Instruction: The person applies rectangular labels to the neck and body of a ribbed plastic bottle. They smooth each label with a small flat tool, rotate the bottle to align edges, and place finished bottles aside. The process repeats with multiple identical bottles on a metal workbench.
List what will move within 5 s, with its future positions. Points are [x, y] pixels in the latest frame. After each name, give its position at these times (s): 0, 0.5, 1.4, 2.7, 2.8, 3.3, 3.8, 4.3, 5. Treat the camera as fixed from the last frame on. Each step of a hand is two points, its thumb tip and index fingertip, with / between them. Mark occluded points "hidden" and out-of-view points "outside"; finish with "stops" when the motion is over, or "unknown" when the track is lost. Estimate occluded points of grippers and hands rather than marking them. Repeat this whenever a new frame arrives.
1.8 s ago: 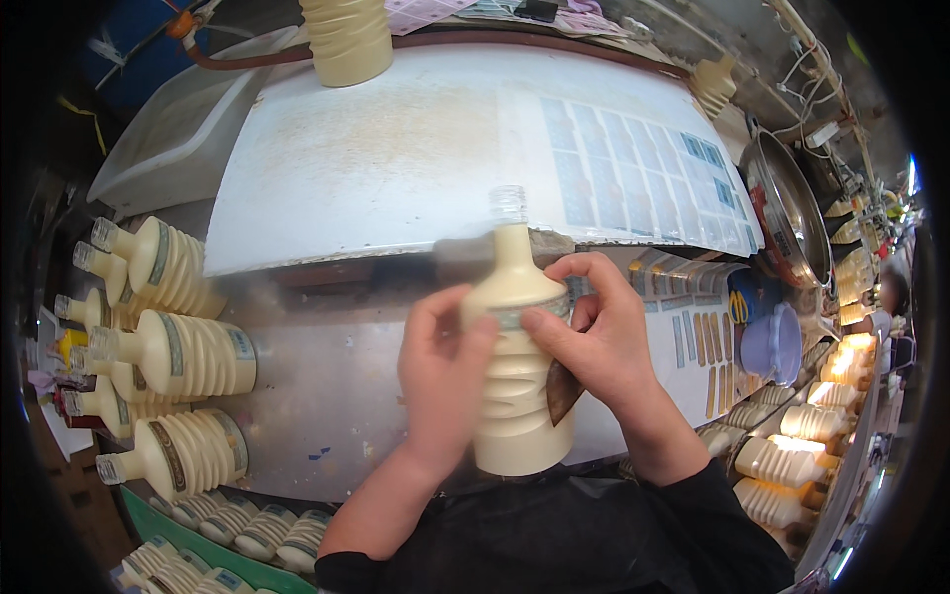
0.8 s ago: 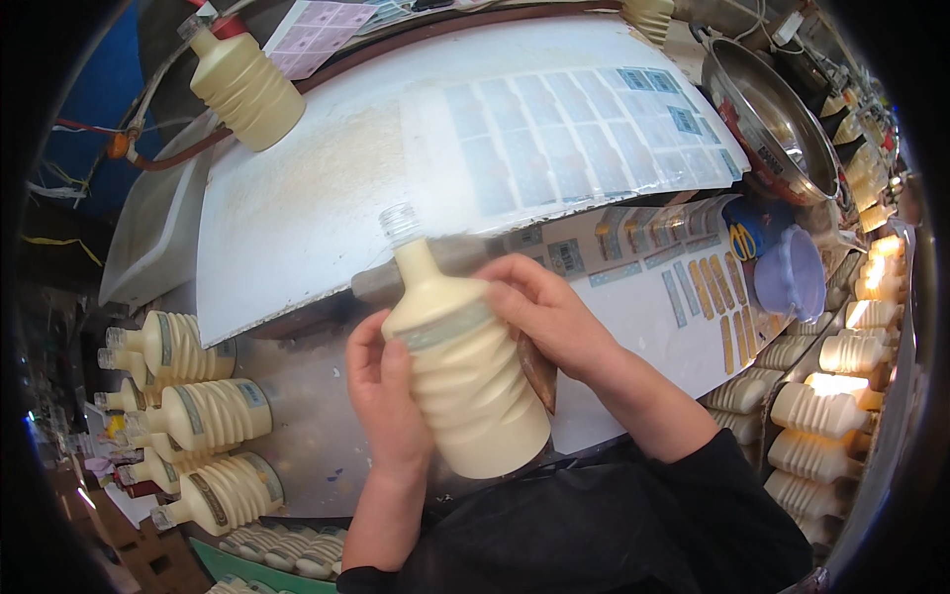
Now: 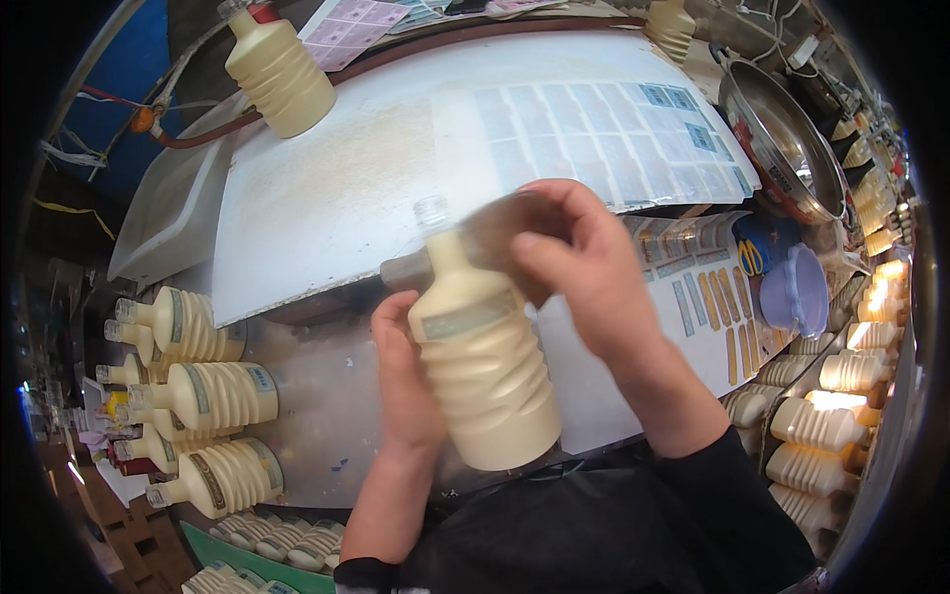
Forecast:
cream ribbed plastic bottle: [482, 361] [488, 359] [500, 383] [521, 321] [524, 316] [484, 347] [481, 356] [484, 350] [491, 356]
flat brown scraper: [512, 230] [528, 234] [454, 247] hidden hidden [509, 229] [693, 176] [690, 261] [653, 413]
blue rectangular label: [702, 138] [702, 138] [702, 138] [702, 138] [702, 138] [702, 138] [688, 158] [669, 183] [586, 379]
left hand: [408, 321]/[417, 294] [438, 329]/[425, 293] [474, 320]/[433, 292] [521, 373]/[460, 316] [518, 371]/[460, 315] [484, 380]/[410, 304] [485, 390]/[396, 314] [497, 392]/[420, 329] [517, 424]/[455, 385]
right hand: [519, 235]/[508, 202] [537, 241]/[545, 194] [482, 267]/[467, 207] [402, 258]/[410, 261] [393, 261]/[405, 266] [529, 248]/[529, 198] [702, 134]/[701, 140] [674, 209]/[677, 188] [596, 373]/[601, 372]

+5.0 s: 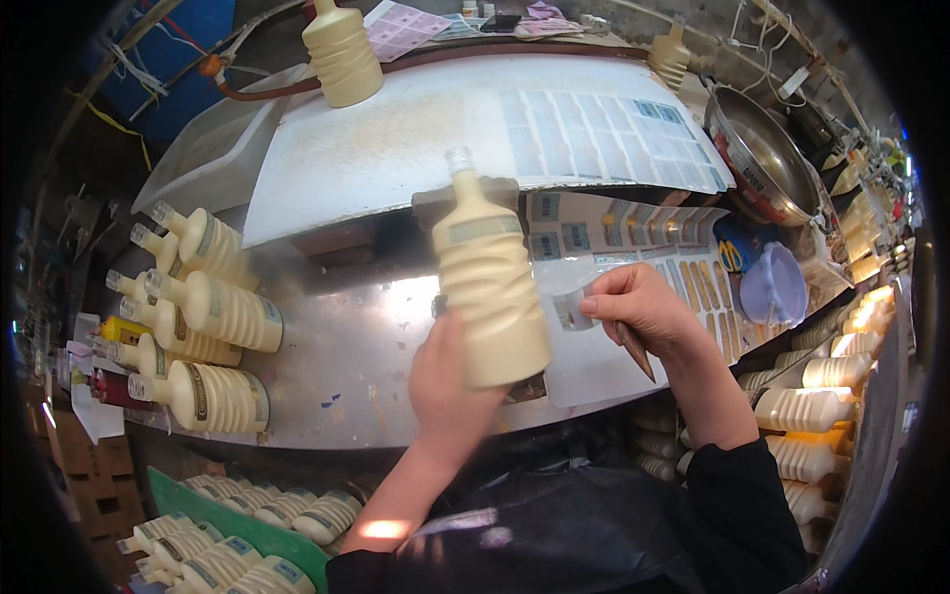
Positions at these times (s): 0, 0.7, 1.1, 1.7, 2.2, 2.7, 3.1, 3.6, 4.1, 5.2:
cream ribbed plastic bottle: [490, 290] [457, 298] [465, 295] [483, 284] stops
flat brown scraper: [634, 349] [628, 402] [612, 401] hidden hidden [546, 403] [560, 399] [552, 403] [552, 403] [506, 355]
blue rectangular label: [572, 309] [561, 362] [551, 357] [504, 354] [500, 356] [497, 355] [498, 353] [496, 353] [497, 354] [496, 345]
left hand: [508, 364]/[457, 307] [473, 368]/[423, 308] [477, 372]/[421, 312] [474, 351]/[438, 302] [472, 334]/[434, 299] [482, 346]/[431, 301] [472, 352]/[431, 302] [484, 360]/[435, 303] [487, 361]/[436, 303] [466, 343]/[430, 302]
right hand: [580, 306]/[585, 311] [563, 362]/[560, 365] [558, 357]/[546, 362] [528, 385]/[516, 361] [531, 387]/[535, 361] [514, 348]/[539, 310] [519, 345]/[533, 307] [511, 356]/[535, 307] [512, 355]/[534, 308] [525, 385]/[511, 373]

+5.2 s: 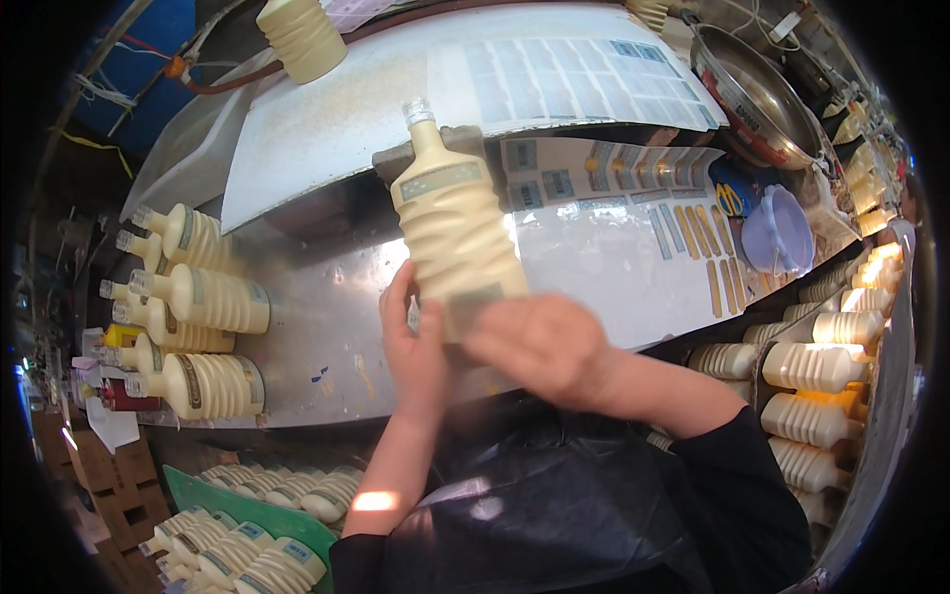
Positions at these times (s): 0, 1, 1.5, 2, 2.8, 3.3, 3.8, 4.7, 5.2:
cream ribbed plastic bottle: [457, 235] [455, 234] [453, 233] [443, 243] [427, 247] [439, 245] [447, 241] stops
flat brown scraper: [475, 313] [479, 309] [493, 308] [511, 279] [611, 330] [640, 352] [637, 393] [674, 378] [691, 370]
gold strip label: [686, 232] [686, 232] [686, 232] [686, 232] [686, 232] [686, 232] [686, 232] [661, 304] [671, 324]
left hand: [443, 305]/[405, 266] [418, 296]/[410, 268] [465, 321]/[412, 280] [459, 343]/[410, 285] [444, 331]/[396, 290] [453, 336]/[426, 290] [461, 331]/[435, 286] [457, 330]/[432, 280] [476, 334]/[446, 286]
right hand: [500, 345]/[480, 333] [479, 363]/[463, 342] [500, 313]/[512, 283] [517, 292]/[520, 263] [609, 275]/[602, 261] [653, 297]/[653, 273] [650, 339]/[648, 311] [682, 336]/[686, 323] [694, 326]/[689, 337]

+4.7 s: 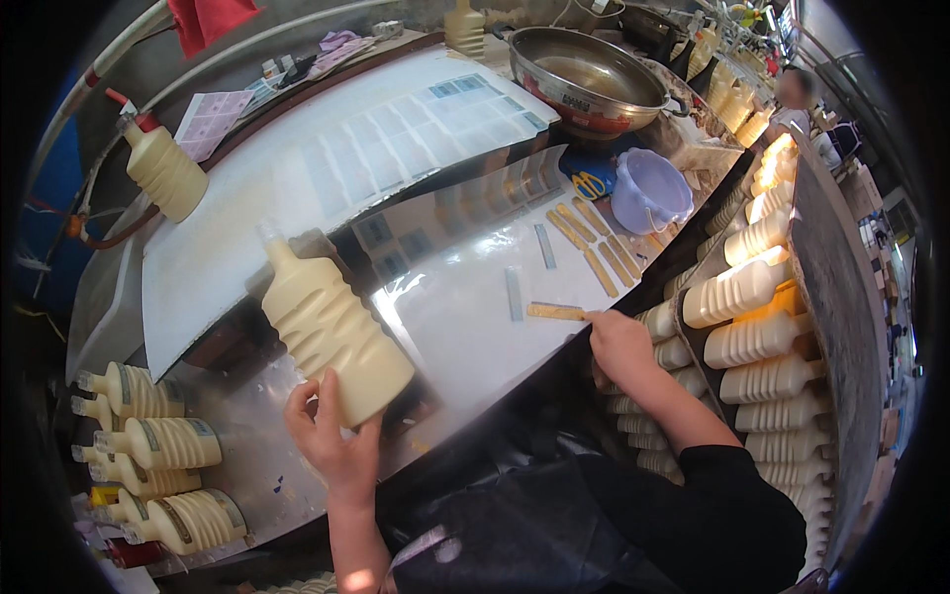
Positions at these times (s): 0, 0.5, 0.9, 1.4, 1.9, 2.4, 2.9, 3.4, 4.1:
flat brown scraper: [600, 369] [615, 355] [421, 348] [390, 320] [390, 322] [381, 328] [384, 338] [390, 328] hidden
gold strip label: [557, 312] [575, 324] [313, 328] [311, 301] [314, 299] [313, 301] [308, 296] [311, 297] hidden
left hand: [373, 406]/[331, 371] [389, 404]/[344, 373] [317, 347]/[269, 323] [275, 309]/[292, 307] [275, 307]/[297, 306] [272, 307]/[298, 306] [294, 312]/[275, 299] [306, 315]/[286, 297] unknown
right hand: [593, 329]/[592, 316] [601, 315]/[601, 326] [345, 306]/[356, 312] [335, 280]/[347, 286] [338, 276]/[349, 283] [334, 277]/[347, 284] [333, 289]/[343, 269] [326, 286]/[340, 273] unknown

